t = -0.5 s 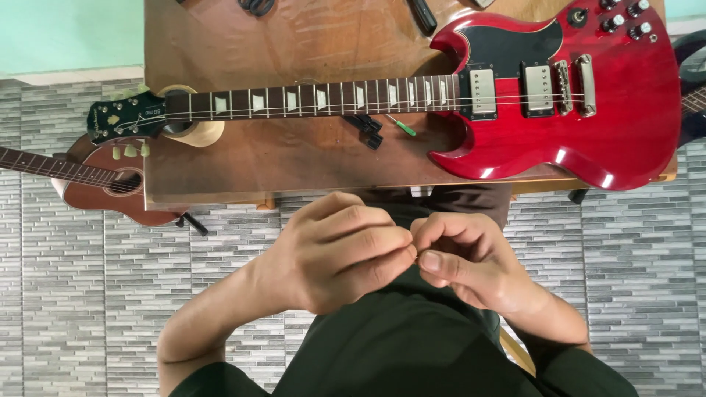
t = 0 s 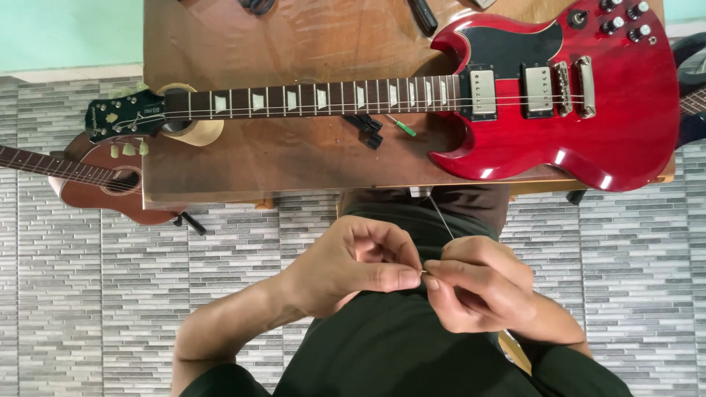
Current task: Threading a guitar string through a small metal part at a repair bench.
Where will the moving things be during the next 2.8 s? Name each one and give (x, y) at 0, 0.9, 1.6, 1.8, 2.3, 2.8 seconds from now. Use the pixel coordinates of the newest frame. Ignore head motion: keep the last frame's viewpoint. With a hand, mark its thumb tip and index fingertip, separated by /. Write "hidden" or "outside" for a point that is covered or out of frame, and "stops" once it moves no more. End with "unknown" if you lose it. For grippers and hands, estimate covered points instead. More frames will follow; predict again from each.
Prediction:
thin metal guitar string: (426, 271) (433, 269) (422, 290) (419, 295) (422, 288) (436, 264)
left hand: (415, 278)/(416, 272) (431, 273)/(412, 277) (398, 275)/(398, 285) (401, 296)/(401, 290) (414, 286)/(421, 284) (431, 268)/(426, 269)
right hand: (430, 271)/(436, 263) (428, 277)/(446, 267) (432, 293)/(433, 293) (431, 303)/(427, 299) (434, 289)/(431, 281) (440, 271)/(454, 265)

